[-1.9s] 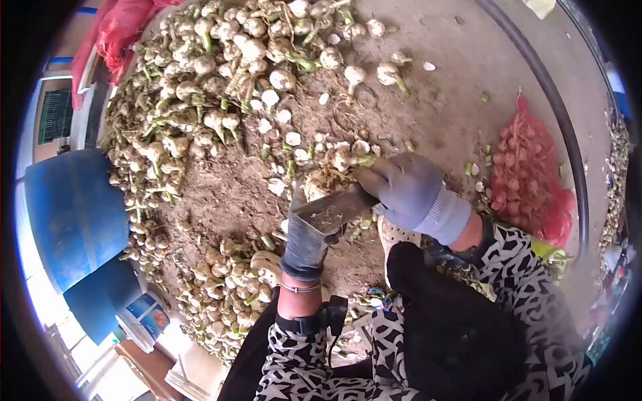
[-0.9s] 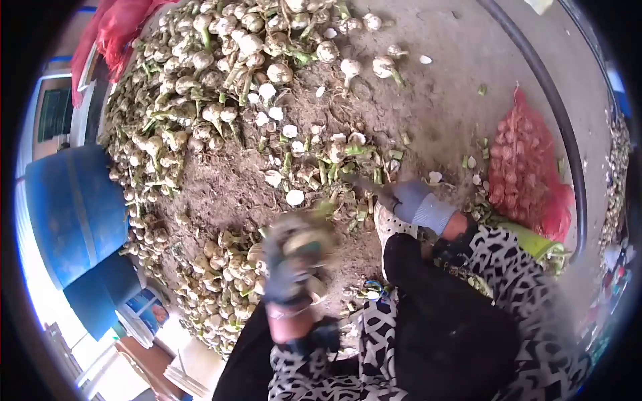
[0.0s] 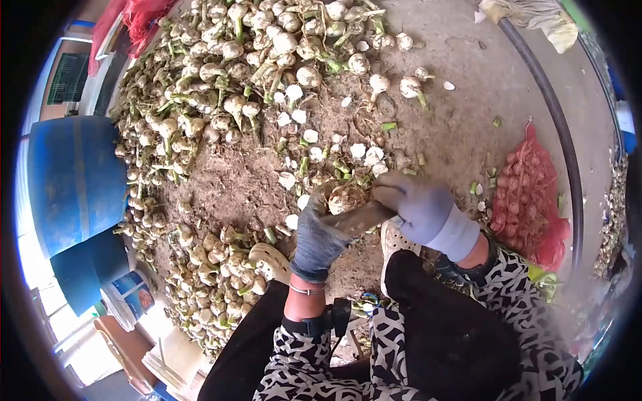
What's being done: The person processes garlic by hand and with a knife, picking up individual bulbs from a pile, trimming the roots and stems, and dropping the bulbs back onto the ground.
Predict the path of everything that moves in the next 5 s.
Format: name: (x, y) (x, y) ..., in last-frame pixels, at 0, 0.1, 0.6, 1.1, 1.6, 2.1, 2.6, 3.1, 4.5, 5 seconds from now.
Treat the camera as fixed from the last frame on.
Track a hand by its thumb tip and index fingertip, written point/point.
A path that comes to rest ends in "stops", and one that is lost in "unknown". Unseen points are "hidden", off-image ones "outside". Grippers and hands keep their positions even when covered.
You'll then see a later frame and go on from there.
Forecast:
broad-bladed knife: (359, 218) (350, 225) (398, 168) (399, 223) (390, 189) (412, 143) (378, 177) hidden (373, 164) (373, 164)
garlic bulb: (346, 199) (343, 201) (371, 216) (356, 241) hidden hidden hidden hidden hidden hidden
left hand: (357, 223)/(332, 188) (360, 223)/(334, 184) (387, 236)/(368, 198) (364, 251)/(351, 210) (158, 262)/(148, 249) (211, 376)/(205, 371) (238, 343)/(229, 337) (195, 259)/(194, 249) (265, 321)/(251, 306) (232, 290)/(223, 271)
right hand: (387, 208)/(384, 201) (386, 208)/(381, 199) (398, 192)/(394, 187) (392, 220)/(393, 220) (386, 214)/(386, 216) (421, 169)/(420, 155) (373, 195)/(361, 172) (230, 252)/(237, 226) (412, 218)/(403, 196) (416, 193)/(413, 164)

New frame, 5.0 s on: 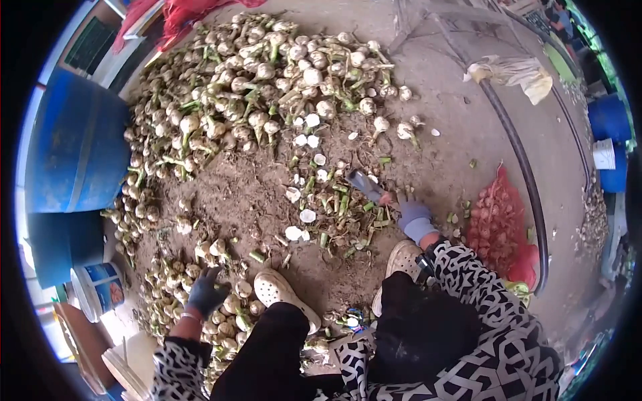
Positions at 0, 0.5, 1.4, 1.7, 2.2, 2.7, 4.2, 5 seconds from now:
broad-bladed knife: (369, 188) (420, 137) (406, 116) (395, 146) (384, 186) (368, 202) (390, 187) (406, 115)
garlic bulb: (405, 130) (405, 130) (358, 164) (353, 189) (344, 217) (339, 203) (364, 220) hidden
left hand: (228, 287)/(221, 268) (369, 243)/(369, 216) (410, 158)/(395, 132) (398, 184)/(380, 156) (370, 216)/(359, 205) (365, 214)/(355, 189) (398, 224)/(380, 187) (266, 255)/(256, 251)
right hand: (404, 217)/(402, 193) (421, 154)/(428, 144) (410, 176)/(394, 168) (415, 187)/(422, 173) (395, 196)/(390, 204) (399, 205)/(404, 192) (394, 209)/(386, 203) (415, 123)/(417, 123)

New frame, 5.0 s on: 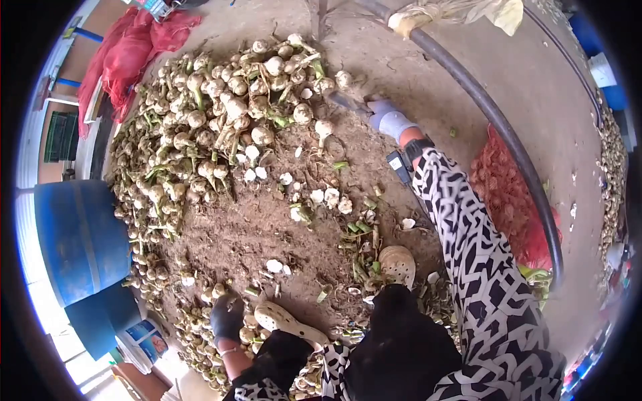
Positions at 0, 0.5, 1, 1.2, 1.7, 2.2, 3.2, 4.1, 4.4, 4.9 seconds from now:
broad-bladed knife: (351, 104) (351, 188) (305, 249) (307, 251) (305, 127) (285, 228) (334, 211) (279, 121) (313, 164) (333, 168)
small garlic bulb: (372, 99) (311, 205) (302, 227) (306, 232) (220, 295) hidden hidden hidden hidden hidden
garlic bulb: (324, 128) (324, 128) (324, 128) (324, 128) (316, 134) (285, 240) (305, 254) hidden hidden hidden
garlic bulb: (303, 113) (303, 113) (303, 113) (303, 113) (303, 113) (303, 113) (303, 113) (296, 113) (279, 174) (308, 183)
left hand: (243, 301)/(235, 298) (340, 220)/(326, 197) (312, 241)/(299, 220) (314, 252)/(305, 236) (235, 303)/(222, 299) (301, 255)/(292, 234) (324, 271)/(301, 234) (245, 287)/(225, 274) (306, 208)/(279, 177) (316, 181)/(307, 179)
right hand: (362, 112)/(367, 110) (348, 202)/(342, 202) (342, 234)/(327, 222) (338, 239)/(324, 226) (317, 137)/(322, 129) (303, 247)/(300, 244) (332, 238)/(329, 232) (296, 124)/(293, 117) (320, 181)/(319, 175) (344, 182)/(348, 178)

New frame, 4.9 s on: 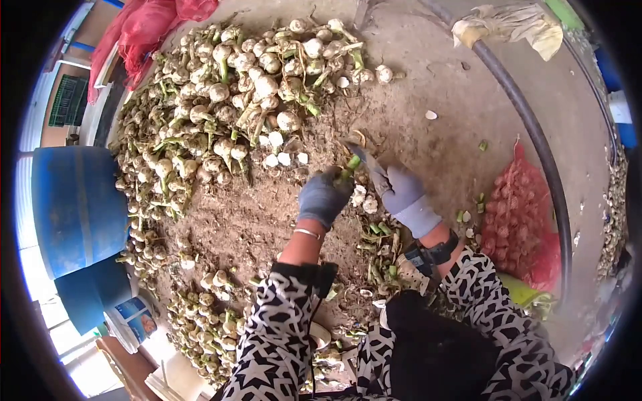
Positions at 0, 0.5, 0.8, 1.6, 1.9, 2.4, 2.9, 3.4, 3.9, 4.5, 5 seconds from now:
broad-bladed knife: (370, 166) (374, 171) (367, 200) (386, 200) (374, 67) (351, 164) (331, 243) (361, 196) (358, 189) (306, 189) (308, 252)
garlic bulb: (339, 177) (343, 224) (326, 239) (329, 285) hidden hidden hidden hidden hidden hidden hidden
garlic bulb: (363, 76) (363, 76) (363, 76) (363, 76) (384, 77) (320, 187) (323, 221) (334, 242) (265, 283) hidden hidden
garlic bulb: (383, 74) (383, 74) (383, 74) (383, 74) (383, 74) (383, 74) (383, 74) (383, 74) (383, 74) (314, 221) (302, 232)
left hand: (349, 177)/(338, 174) (353, 230)/(327, 191) (345, 248)/(319, 211) (332, 293)/(316, 253) (229, 321)/(207, 312) (337, 208)/(315, 172) (341, 244)/(322, 216) (340, 256)/(331, 218) (268, 288)/(268, 274) (323, 228)/(294, 200) (318, 258)/(300, 231)
right hand: (380, 183)/(384, 179) (369, 201)/(364, 197) (361, 229)/(361, 216) (383, 201)/(382, 194) (378, 78)/(383, 78) (353, 176)/(346, 175) (366, 228)/(352, 214) (354, 228)/(346, 220) (366, 194)/(364, 190) (317, 210)/(311, 200) (342, 236)/(331, 228)

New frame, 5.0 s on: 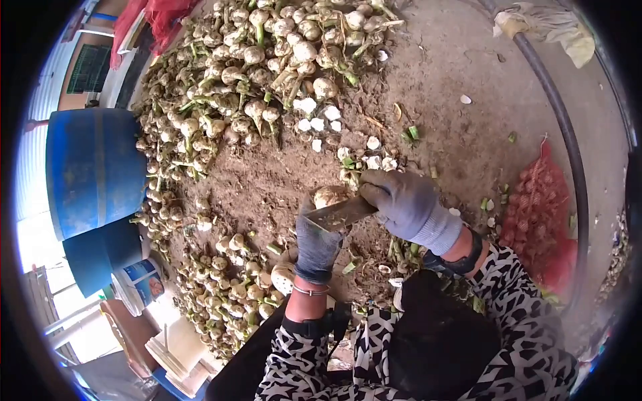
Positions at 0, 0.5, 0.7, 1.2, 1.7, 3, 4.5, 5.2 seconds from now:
broad-bladed knife: (341, 214) (383, 171) (377, 181) (346, 64) (357, 192) (381, 190) (338, 213) (379, 188)
garlic bulb: (330, 197) (357, 216) (350, 225) hidden hidden hidden hidden hidden
garlic bulb: hidden hidden hidden hidden (312, 177) (295, 262) hidden hidden
garlic bulb: (325, 87) (325, 87) (325, 87) (325, 87) (325, 87) (325, 87) (336, 205) (338, 235)
left hand: (351, 220)/(333, 192) (365, 231)/(345, 193) (364, 238)/(350, 205) (246, 280)/(232, 275) (326, 194)/(326, 176) (305, 274)/(296, 250) (339, 222)/(330, 201) (346, 238)/(342, 211)
right hand: (377, 201)/(368, 190) (379, 201)/(372, 197) (375, 212)/(369, 204) (347, 80)/(352, 81) (369, 215)/(366, 213) (391, 197)/(391, 194) (366, 203)/(362, 197) (377, 210)/(375, 199)

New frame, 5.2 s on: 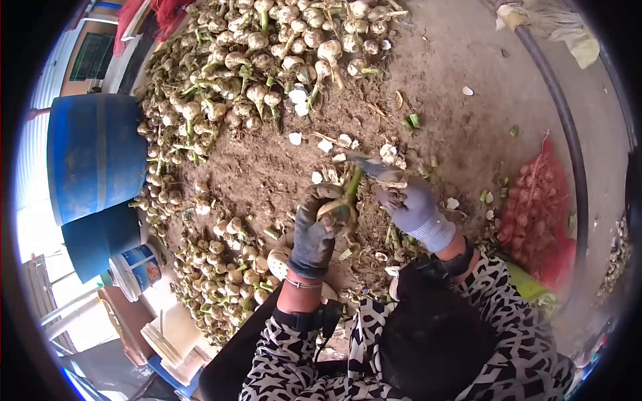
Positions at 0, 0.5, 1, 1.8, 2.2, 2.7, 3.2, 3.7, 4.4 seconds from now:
broad-bladed knife: (377, 170) (373, 90) (353, 150) (369, 147) (381, 166) (395, 162) (369, 136) (343, 235) (324, 103)
garlic bulb: (357, 67) (357, 67) (320, 159) (346, 206) (342, 212) hidden hidden hidden hidden
left hand: (343, 217)/(339, 192) (187, 268)/(176, 258) (336, 177)/(324, 153) (369, 224)/(334, 179) (350, 225)/(344, 196) (138, 323)/(119, 308) (162, 325)/(164, 323) (302, 267)/(303, 262) (298, 272)/(298, 267)
right hand: (375, 192)/(373, 181) (382, 100)/(387, 96) (346, 175)/(343, 174) (377, 168)/(375, 167) (379, 186)/(372, 181) (397, 184)/(393, 178) (385, 160)/(381, 159) (349, 236)/(351, 233) (331, 113)/(326, 115)

